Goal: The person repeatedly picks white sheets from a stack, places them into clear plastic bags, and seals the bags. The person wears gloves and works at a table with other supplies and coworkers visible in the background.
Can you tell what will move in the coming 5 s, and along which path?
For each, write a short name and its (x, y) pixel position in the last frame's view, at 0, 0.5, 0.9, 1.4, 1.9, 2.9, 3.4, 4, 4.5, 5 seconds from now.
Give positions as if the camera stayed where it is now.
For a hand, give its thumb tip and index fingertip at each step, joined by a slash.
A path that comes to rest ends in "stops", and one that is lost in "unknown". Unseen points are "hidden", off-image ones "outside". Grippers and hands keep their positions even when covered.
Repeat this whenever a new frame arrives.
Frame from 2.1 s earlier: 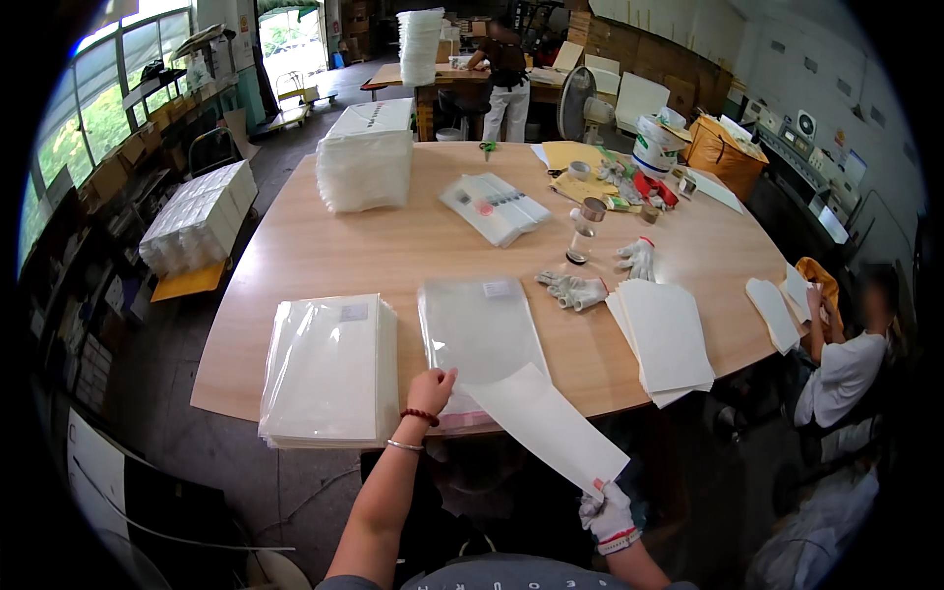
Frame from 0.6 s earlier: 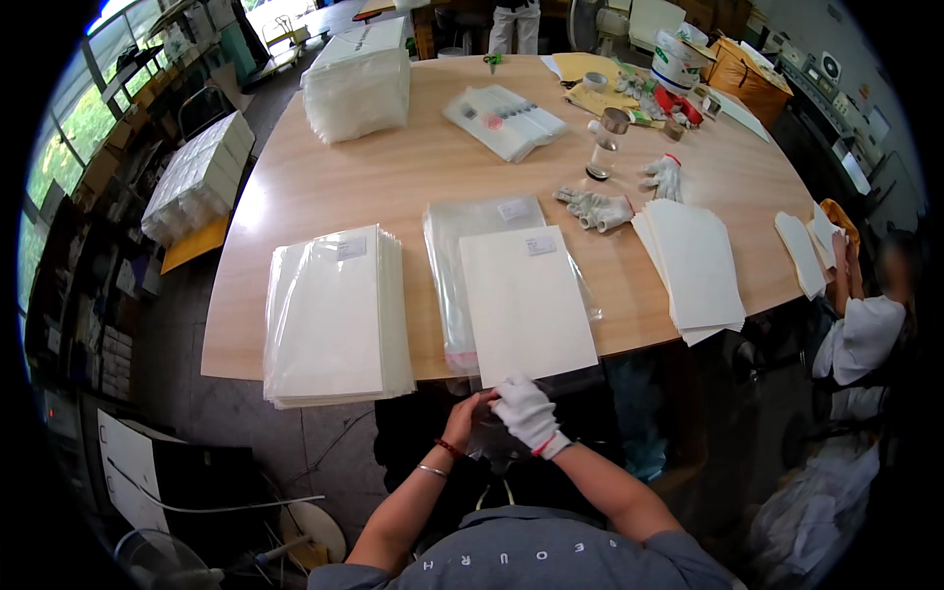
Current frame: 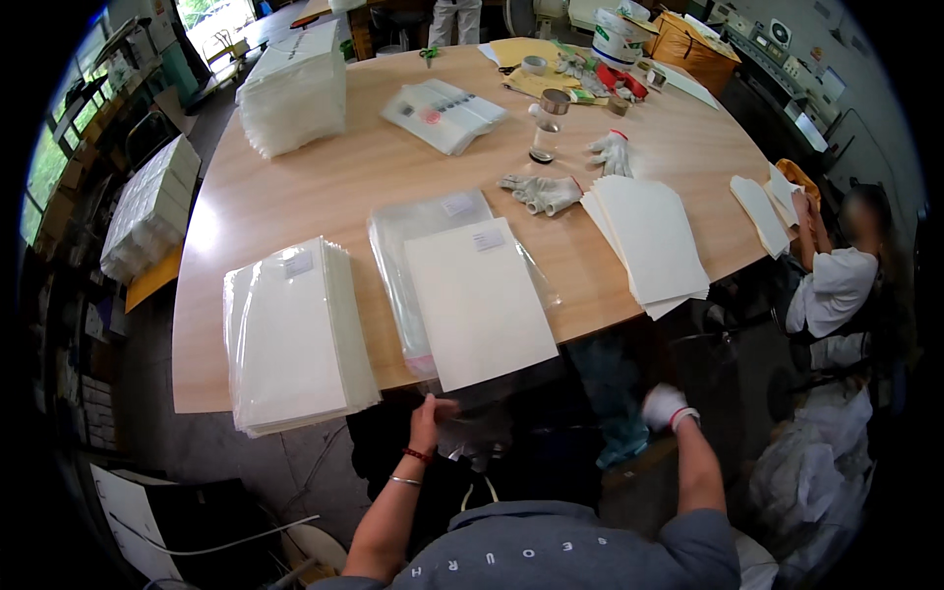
white sheet: (479, 302) (475, 306) (470, 310) (340, 318) (278, 336) stops
clear plastic bag: (479, 302) (475, 306) (470, 310) (340, 318) (278, 336) stops
white sheet: (658, 239) (658, 239) (658, 239) (658, 239) (658, 239) (665, 229) (554, 358) (534, 371) (482, 296) (484, 295)
clear plastic bag: hidden hidden hidden (458, 274) (458, 274) (447, 272) (438, 269) (443, 270) (482, 296) (484, 295)
left hand: (430, 397)/(448, 402) (439, 403)/(436, 399) (422, 389)/(420, 393) (287, 408)/(287, 407) (283, 390)/(268, 364) (453, 334)/(451, 329) (436, 329)/(430, 320) (499, 355)/(497, 342) (495, 388)/(492, 378) (444, 394)/(461, 391)
right hand: (677, 373)/(676, 367) (554, 363)/(555, 363) (547, 347)/(556, 346) (421, 377)/(413, 367) (398, 371)/(396, 371) (694, 269)/(690, 273) (628, 387)/(616, 376) (594, 416)/(587, 419) (532, 359)/(524, 360) (455, 407)/(459, 403)

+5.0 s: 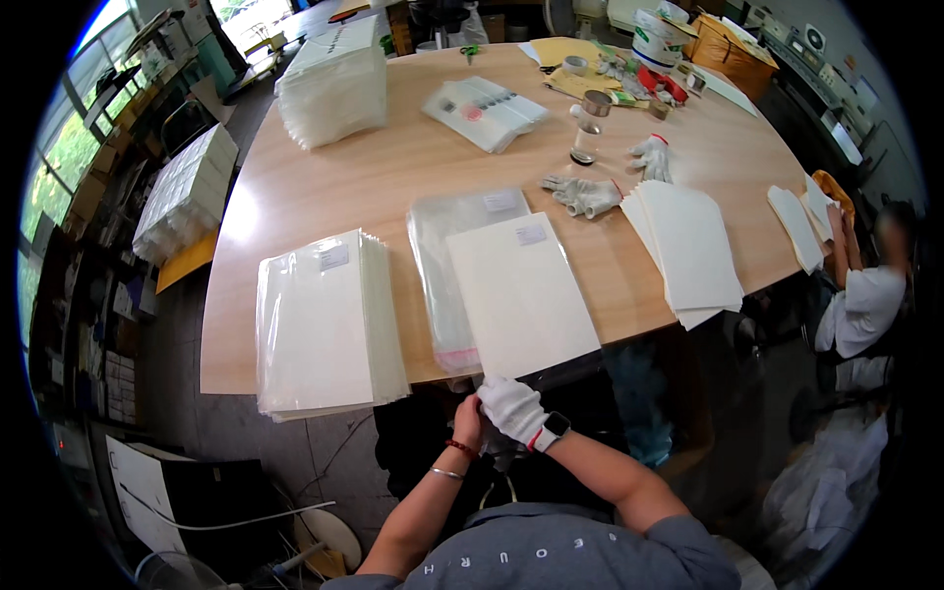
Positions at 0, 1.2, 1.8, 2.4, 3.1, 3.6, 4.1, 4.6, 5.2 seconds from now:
white sheet: (522, 295) (518, 297) (513, 303) (379, 310) (313, 324) stops
clear plastic bag: (522, 295) (517, 298) (512, 304) (379, 310) (313, 324) stops
white sheet: (690, 246) (690, 246) (690, 246) (690, 246) (690, 246) (692, 246) (656, 285) (564, 360) (566, 358)
clear plastic bag: hidden hidden hidden (494, 273) (494, 273) (494, 273) (489, 272) (483, 265) (477, 264)
left hand: (475, 391)/(493, 389) (456, 401)/(454, 380) (460, 379)/(451, 386) (312, 389)/(310, 376) (305, 373)/(288, 350) (420, 372)/(427, 347) (459, 313)/(459, 311) (448, 309)/(445, 313) (503, 347)/(498, 340)
right hand: (485, 405)/(489, 402) (631, 387)/(635, 375) (583, 347)/(592, 349) (453, 371)/(447, 354) (595, 319)/(598, 315) (703, 293)/(698, 301) (708, 335)/(702, 327) (630, 408)/(622, 400) (621, 414)/(613, 409)

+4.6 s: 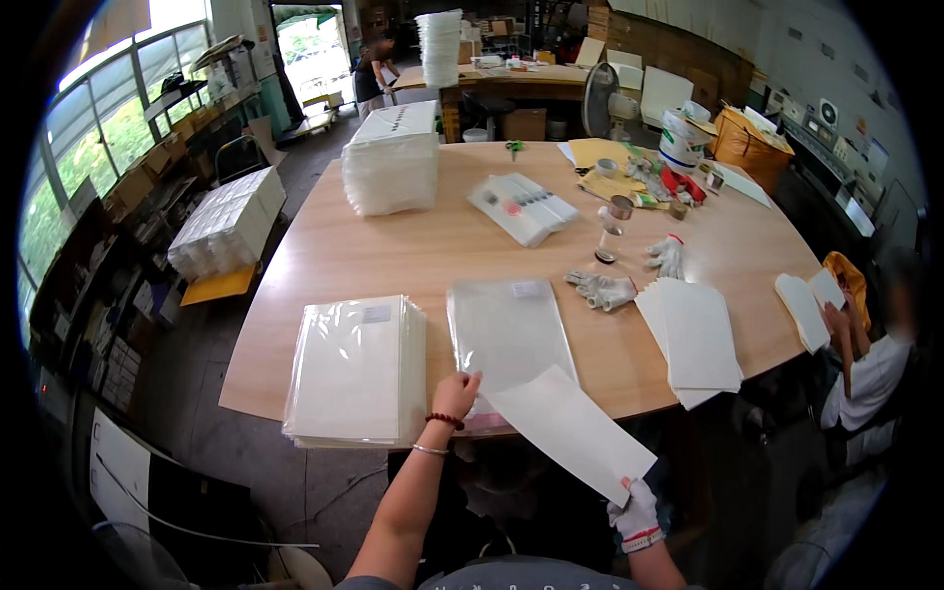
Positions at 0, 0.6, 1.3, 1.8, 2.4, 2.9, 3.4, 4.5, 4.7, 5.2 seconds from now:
white sheet: (572, 431) (575, 428) (540, 375) (539, 374) (536, 379) (534, 385) (532, 393) (344, 370) stops
clear plastic bag: (510, 342) (508, 340) (540, 374) (540, 374) (537, 378) (535, 384) (532, 393) (344, 370) stops
left hand: (474, 377)/(470, 381) (519, 414)/(516, 408) (534, 460)/(530, 453) (491, 458)/(504, 460) (470, 459)/(471, 441) (485, 448)/(476, 449) (483, 445)/(482, 443) (395, 425)/(396, 414) (476, 427)/(481, 419) (497, 416)/(501, 399)
right hand: (629, 476)/(622, 470) (620, 481)/(613, 477) (573, 436)/(567, 436) (500, 462)/(505, 460) (645, 469)/(647, 463) (591, 429)/(597, 431) (584, 440)/(584, 426) (674, 391)/(683, 382) stops

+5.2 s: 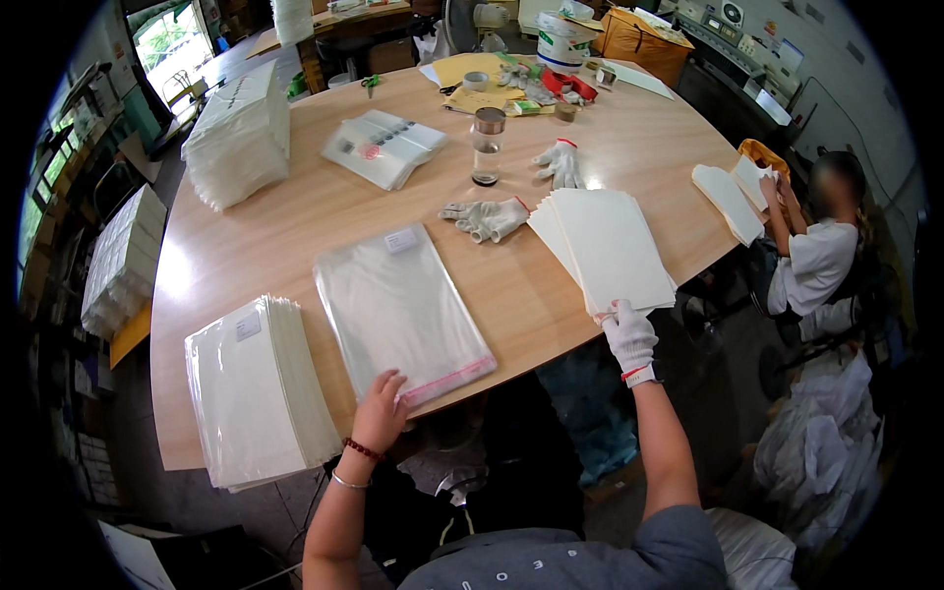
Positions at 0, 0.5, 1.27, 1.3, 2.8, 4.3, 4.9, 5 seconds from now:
white sheet: (614, 251) (625, 238) (494, 395) (495, 394) (434, 340) (440, 349) (298, 378) (246, 382)
clear plastic bag: (403, 314) (397, 317) (388, 310) (388, 309) (434, 340) (440, 349) (298, 378) (246, 382)
left hand: (403, 398)/(401, 379) (385, 366)/(385, 363) (384, 378)/(389, 380) (389, 379)/(393, 382) (405, 440)/(425, 437) (388, 447)/(395, 449) (254, 457)/(263, 463) (212, 453)/(221, 454)
right hand: (604, 313)/(615, 308) (658, 285)/(656, 286) (564, 432)/(555, 420) (564, 432)/(555, 419) (644, 343)/(640, 348) (517, 377)/(521, 364) (388, 424)/(379, 409) (320, 430)/(315, 417)

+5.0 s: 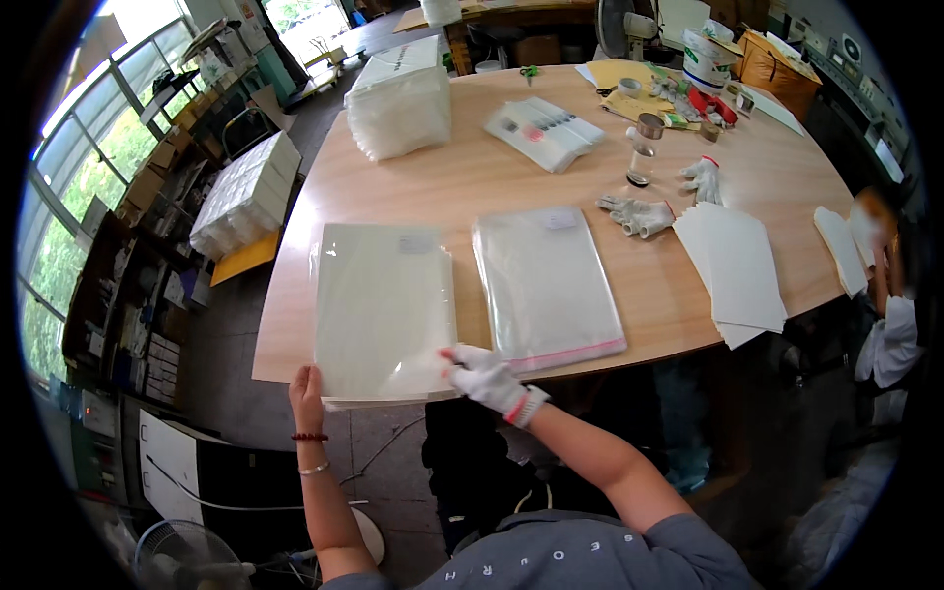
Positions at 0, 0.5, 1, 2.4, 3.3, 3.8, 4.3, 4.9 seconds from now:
white sheet: (383, 311) (367, 326) stops
clear plastic bag: (383, 311) (367, 326) stops
white sheet: (739, 267) (739, 267) (737, 264) (618, 371) (574, 312) (571, 311) (571, 315) (565, 319)
clear plastic bag: (547, 286) (547, 286) (547, 286) (534, 274) (574, 312) (572, 311) (571, 315) (564, 319)
left hand: (321, 371)/(329, 374) (316, 379)/(293, 358) (515, 371)/(522, 355) (528, 337)/(524, 341) (589, 410)/(591, 403) (529, 404)/(546, 404) (516, 404)/(529, 405) (525, 396)/(516, 397)
right hand: (450, 369)/(446, 357) (603, 339)/(605, 334) (743, 305)/(737, 315) (668, 426)/(663, 418) (611, 376)/(604, 379) (540, 410)/(543, 407) (726, 408)/(727, 412) (636, 367)/(642, 368)

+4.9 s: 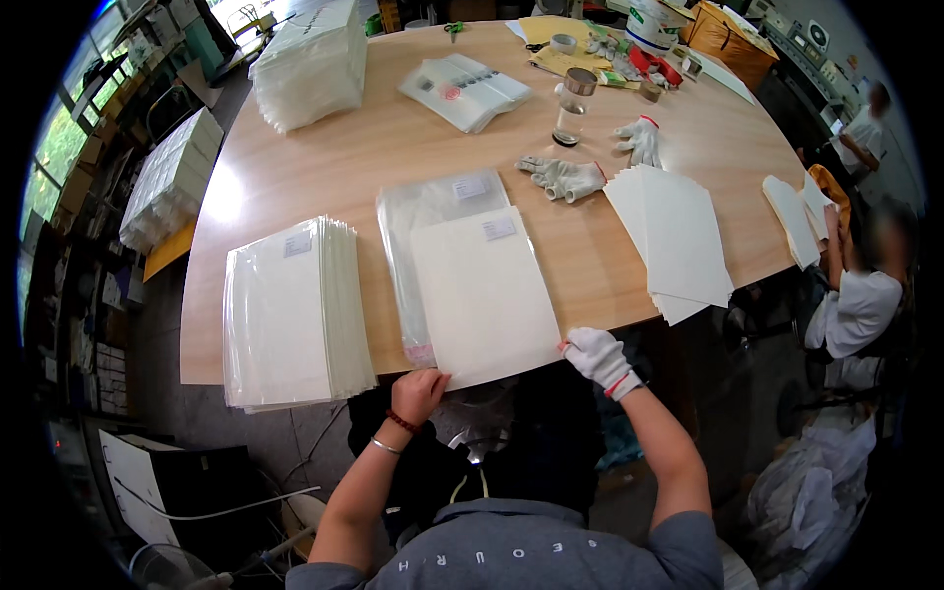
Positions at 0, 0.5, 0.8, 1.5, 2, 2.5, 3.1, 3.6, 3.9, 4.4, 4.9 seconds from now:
white sheet: (484, 296) (493, 307) (376, 307) (279, 315) stops
clear plastic bag: (484, 296) (493, 307) (374, 308) (278, 315) stops
white sheet: (680, 236) (680, 236) (680, 236) (680, 236) (679, 235) (674, 258) (550, 353) (540, 361) (504, 319) (490, 286) (490, 290)
clear plastic bag: hidden hidden (449, 265) (449, 265) (449, 265) (458, 258) (450, 255) (454, 253) (481, 278) (490, 286) (489, 291)
left hand: (447, 381)/(437, 382) (447, 382)/(448, 378) (320, 396)/(319, 398) (276, 362)/(261, 339) (406, 367)/(416, 343) (449, 310)/(448, 308) (431, 306)/(425, 302) (509, 328)/(517, 321) (527, 378)/(534, 371) (461, 382)/(472, 381) (441, 382)/(461, 384)
right hand: (566, 347)/(573, 348) (568, 359)/(569, 339) (465, 374)/(454, 354) (573, 295)/(578, 291) (683, 281)/(681, 289) (701, 327)/(698, 312) (619, 406)/(611, 402) (602, 420)/(596, 412) (547, 385)/(540, 384) (504, 389)/(506, 391) (654, 328)/(646, 339)

